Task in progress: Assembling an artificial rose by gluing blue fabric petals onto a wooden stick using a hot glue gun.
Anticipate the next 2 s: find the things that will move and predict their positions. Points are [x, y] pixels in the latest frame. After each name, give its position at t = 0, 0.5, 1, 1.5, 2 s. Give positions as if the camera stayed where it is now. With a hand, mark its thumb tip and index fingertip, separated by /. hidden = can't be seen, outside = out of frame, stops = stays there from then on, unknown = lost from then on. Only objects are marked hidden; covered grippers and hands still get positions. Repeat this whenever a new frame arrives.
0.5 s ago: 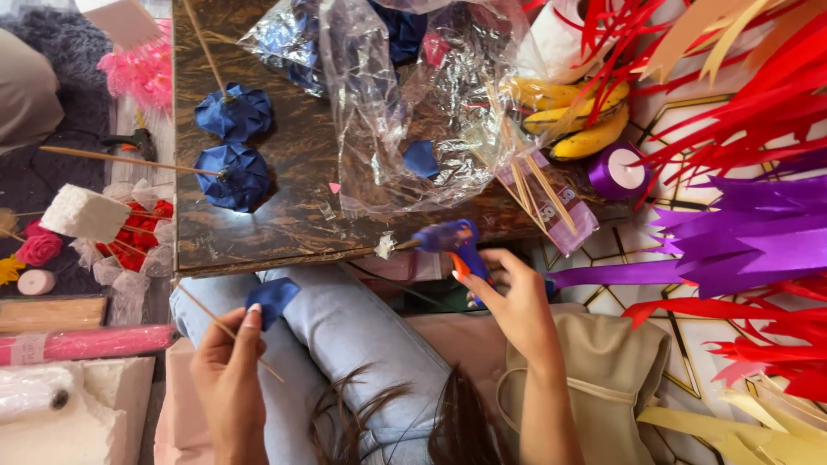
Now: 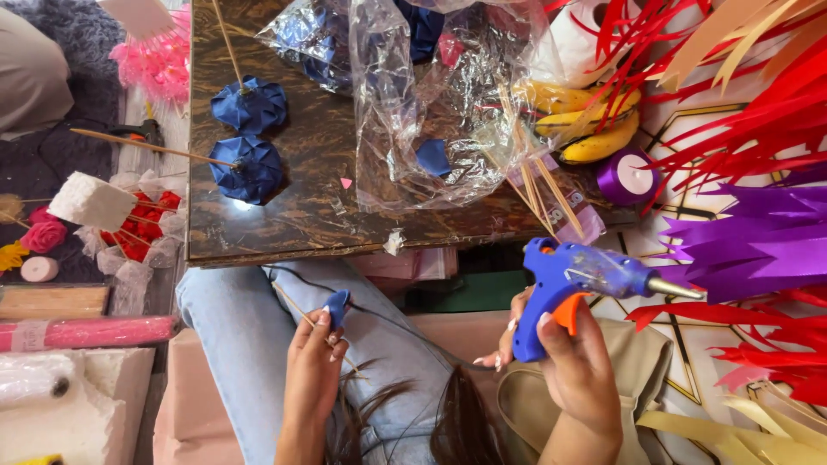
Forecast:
blue hot glue gun: [575, 280] [536, 321] [536, 297] [480, 296] [471, 301]
blue fabric petal: [337, 307] [352, 322] [378, 291] [403, 287] [399, 294]
thin wooden stick: [305, 316] [306, 330] [308, 317] [333, 304] [332, 322]
left hand: [319, 319]/[325, 315] [333, 330]/[341, 331] [360, 309]/[360, 302] [376, 294]/[381, 296] [377, 304]/[381, 301]
right hand: [545, 323]/[527, 294] [521, 367]/[507, 329] [504, 315]/[520, 290] [465, 321]/[488, 306] [461, 321]/[482, 306]

